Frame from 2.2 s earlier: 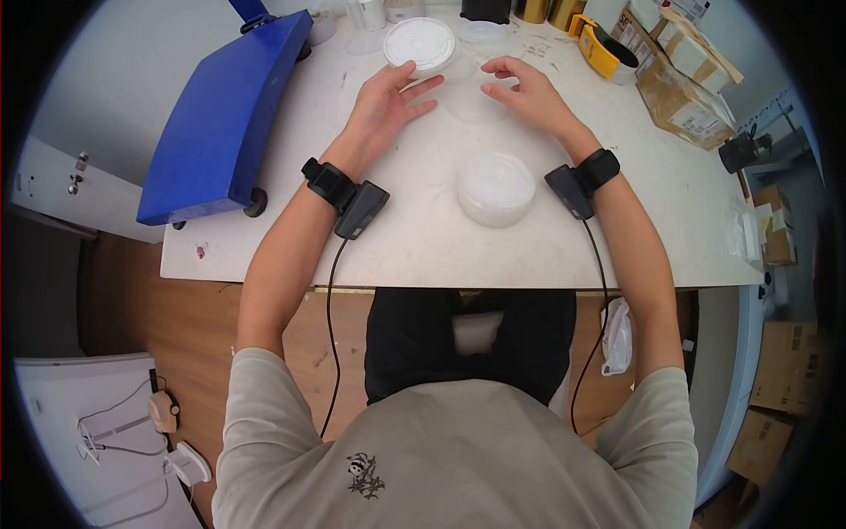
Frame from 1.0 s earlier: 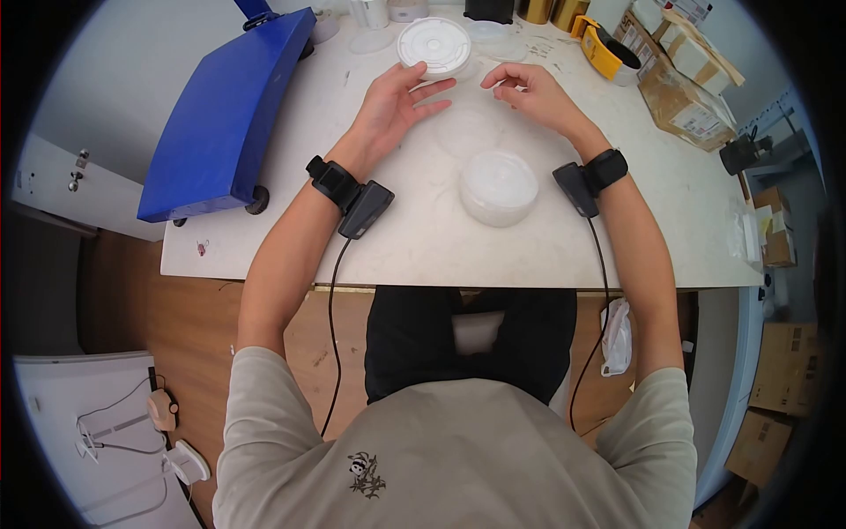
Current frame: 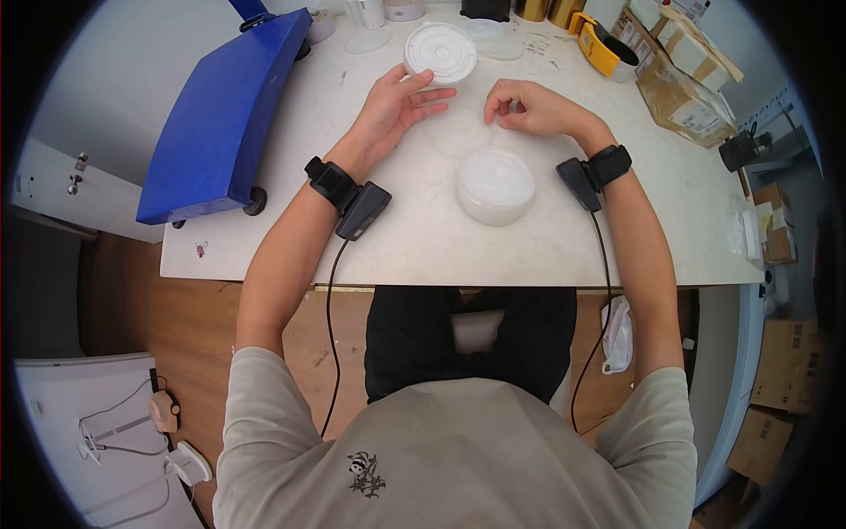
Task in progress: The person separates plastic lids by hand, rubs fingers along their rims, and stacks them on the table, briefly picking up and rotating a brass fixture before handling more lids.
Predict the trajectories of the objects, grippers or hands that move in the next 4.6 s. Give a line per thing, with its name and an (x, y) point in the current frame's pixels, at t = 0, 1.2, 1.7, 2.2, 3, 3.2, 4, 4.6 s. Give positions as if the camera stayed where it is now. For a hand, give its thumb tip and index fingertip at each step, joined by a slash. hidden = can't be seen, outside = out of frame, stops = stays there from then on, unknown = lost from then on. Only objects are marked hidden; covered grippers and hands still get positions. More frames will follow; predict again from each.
stack of white plastic lids: (440, 54) (443, 57) (445, 62) (449, 67) (462, 87) stops
clear round plastic lid: (460, 127) (475, 87) (468, 93) (467, 83) (466, 92) stops
left hand: (430, 70)/(436, 66) (444, 74)/(452, 80) (447, 82)/(447, 83) (434, 67)/(445, 70) (431, 68)/(448, 73) (433, 70)/(449, 74) (451, 82)/(450, 76) (448, 80)/(446, 72)
right hand: (504, 127)/(493, 122) (494, 66)/(492, 61) (491, 85)/(490, 70) (490, 75)/(493, 69) (484, 76)/(487, 68) (484, 80)/(485, 71) (481, 76)/(488, 72) (478, 92)/(486, 95)

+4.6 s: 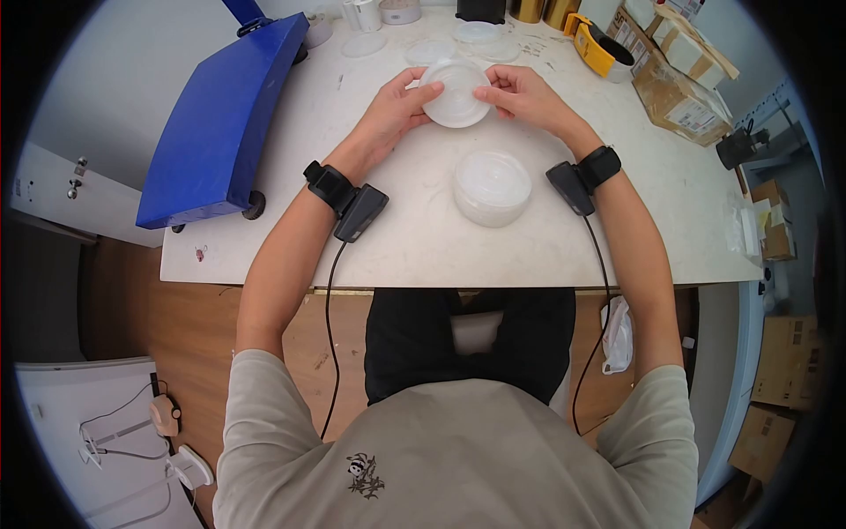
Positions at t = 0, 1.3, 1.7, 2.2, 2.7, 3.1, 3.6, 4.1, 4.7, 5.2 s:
stack of white plastic lids: (456, 93) (434, 84) (437, 86) (438, 87) (444, 88) (451, 91) (451, 89) (452, 94) stops
translucent round plastic lid: (480, 33) (483, 47) (506, 77) (510, 71) (475, 71) (460, 99) stops
left hand: (443, 83)/(442, 76) (418, 70)/(422, 76) (420, 73)/(425, 79) (421, 73)/(427, 78) (433, 75)/(430, 75) (436, 80)/(436, 73) (430, 77)/(431, 67) (421, 68)/(438, 70) (434, 75)/(441, 72) (441, 84)/(440, 74)
right hand: (473, 95)/(481, 97) (483, 65)/(488, 48) (516, 90)/(527, 75) (512, 81)/(534, 71) (482, 96)/(508, 79) (481, 94)/(503, 87) (483, 90)/(489, 85) stops

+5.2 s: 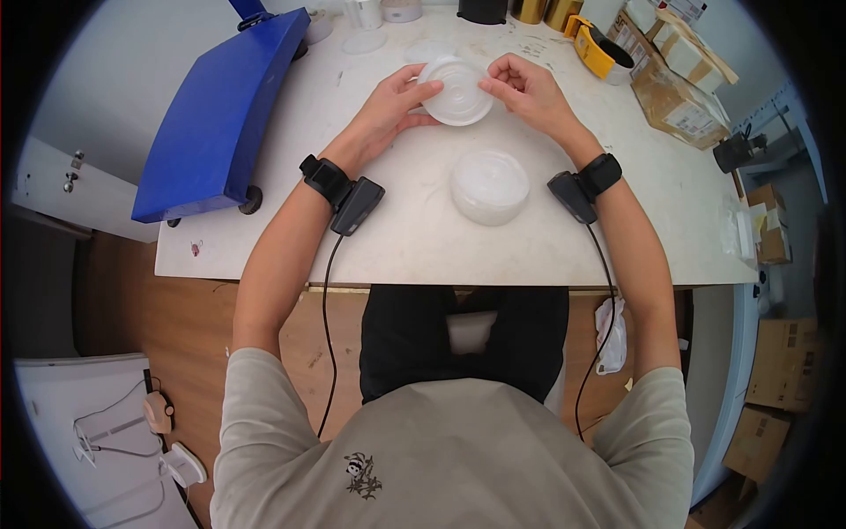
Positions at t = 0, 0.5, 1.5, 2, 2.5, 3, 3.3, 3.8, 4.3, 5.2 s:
stack of white plastic lids: (456, 91) (455, 91) (456, 91) (456, 91) (456, 78) (401, 68) (389, 87) (377, 90) (378, 88) (351, 94)
stack of translucent plastic lids: (489, 186) (489, 186) (489, 186) (489, 186) (489, 186) (489, 186) (486, 185) (471, 137) (467, 137) (469, 87)
left hand: (441, 82)/(440, 72) (440, 81)/(442, 72) (447, 90)/(447, 69) (446, 91)/(444, 68) (446, 82)/(443, 67) (381, 53)/(380, 60) (380, 64)/(370, 72) (388, 80)/(358, 51) (394, 115)/(381, 64) (462, 95)/(441, 52)
right hand: (480, 86)/(490, 84) (480, 85)/(486, 84) (481, 81)/(476, 89) (481, 80)/(480, 90) (483, 78)/(482, 88) (476, 134)/(464, 103) (499, 220)/(448, 141) (470, 166)/(444, 101) (462, 164)/(444, 105) (457, 122)/(468, 48)

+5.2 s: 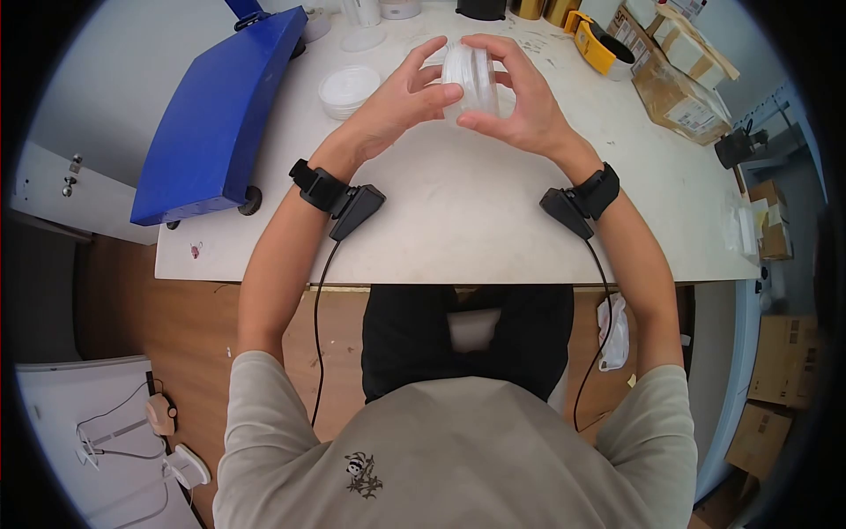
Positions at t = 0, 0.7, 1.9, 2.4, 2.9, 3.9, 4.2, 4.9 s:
stack of translucent plastic lids: (469, 83) (461, 71) (462, 75) (427, 64) (434, 65) (418, 61) (435, 61) (443, 66)
clear shallow plastic lid: hidden hidden hidden (474, 65) (470, 78) (465, 95) stops
thin clear plastic lid: hidden hidden hidden (496, 65) (492, 75) (527, 54) (500, 61) (480, 81)
left hand: (463, 92)/(441, 48) (443, 68)/(445, 49) (458, 81)/(431, 56) (446, 74)/(406, 56) (453, 77)/(411, 51) (437, 64)/(395, 54) (453, 75)/(407, 49) (457, 77)/(422, 51)
right hand: (458, 120)/(468, 44) (466, 102)/(477, 38) (461, 112)/(474, 46) (468, 98)/(488, 36) (464, 108)/(478, 43) (550, 31)/(532, 22) (488, 70)/(488, 34) (453, 122)/(467, 37)

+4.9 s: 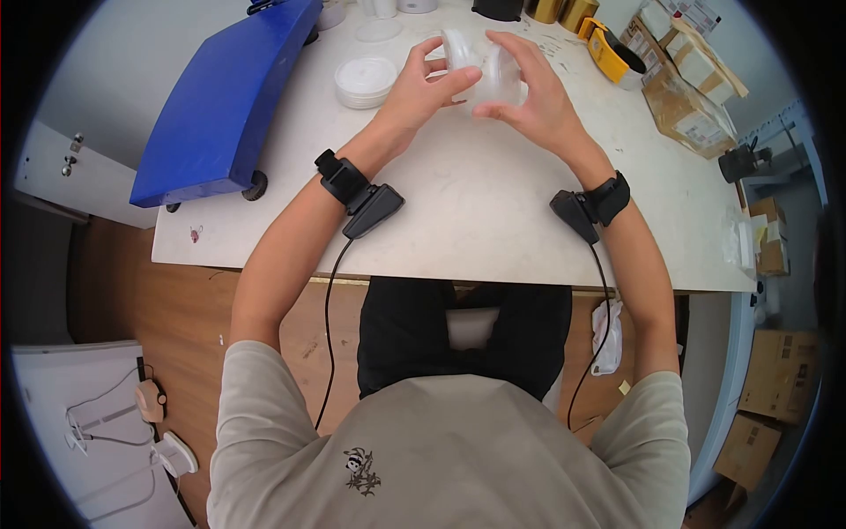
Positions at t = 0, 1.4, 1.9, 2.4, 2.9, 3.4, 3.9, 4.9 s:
stack of translucent plastic lids: (461, 62) (442, 60) (446, 59) (441, 56) (445, 54) (443, 60) (448, 63) (464, 69)
clear shallow plastic lid: (483, 93) (483, 93) (497, 95) (485, 91) (499, 81) (539, 81) hidden hidden
thin clear plastic lid: (501, 79) (552, 88) hidden hidden hidden hidden hidden hidden
flat clear plastic lid: hidden hidden hidden hidden (485, 121) (485, 121) (488, 95) (524, 57)
left hand: (478, 74)/(442, 45) (441, 44)/(451, 47) (435, 41)/(458, 50) (434, 40)/(455, 45) (437, 41)/(458, 39) (443, 45)/(450, 43) (453, 52)/(449, 48) (470, 71)/(468, 55)
right hand: (471, 118)/(491, 35) (558, 84)/(587, 69) (497, 113)/(505, 89) (498, 87)/(510, 85) (515, 86)/(522, 79) (572, 70)/(565, 47) (497, 120)/(502, 91) (500, 81)/(526, 23)

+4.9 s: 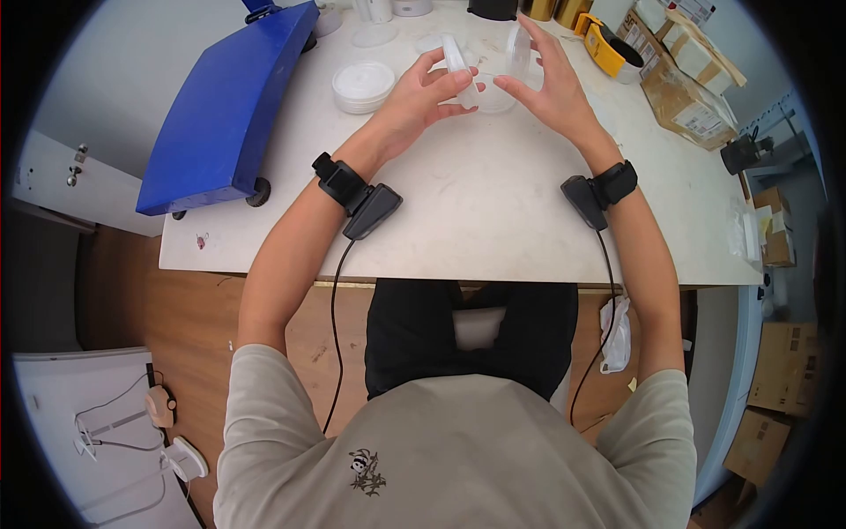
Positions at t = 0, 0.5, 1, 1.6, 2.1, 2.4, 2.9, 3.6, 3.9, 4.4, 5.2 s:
stack of translucent plastic lids: (459, 70) (475, 87) (490, 77) (471, 69) (485, 88) (485, 91) (483, 93) (485, 72) (479, 77) (489, 80) (474, 142)
left hand: (465, 71)/(463, 56) (479, 90)/(470, 72) (475, 91)/(475, 91) (449, 66)/(465, 68) (470, 87)/(477, 92) (473, 98)/(475, 103) (478, 97)/(477, 104) (455, 79)/(468, 83) (453, 76)/(463, 75) (457, 66)/(465, 65) (473, 111)/(474, 105)
right hand: (496, 81)/(519, 21) (477, 127)/(472, 42) (479, 112)/(487, 42) (501, 76)/(523, 21) (475, 115)/(474, 54) (482, 111)/(472, 56) (493, 114)/(470, 56) (523, 86)/(501, 41) (492, 89)/(494, 39) (493, 81)/(503, 41) (490, 107)/(485, 106)

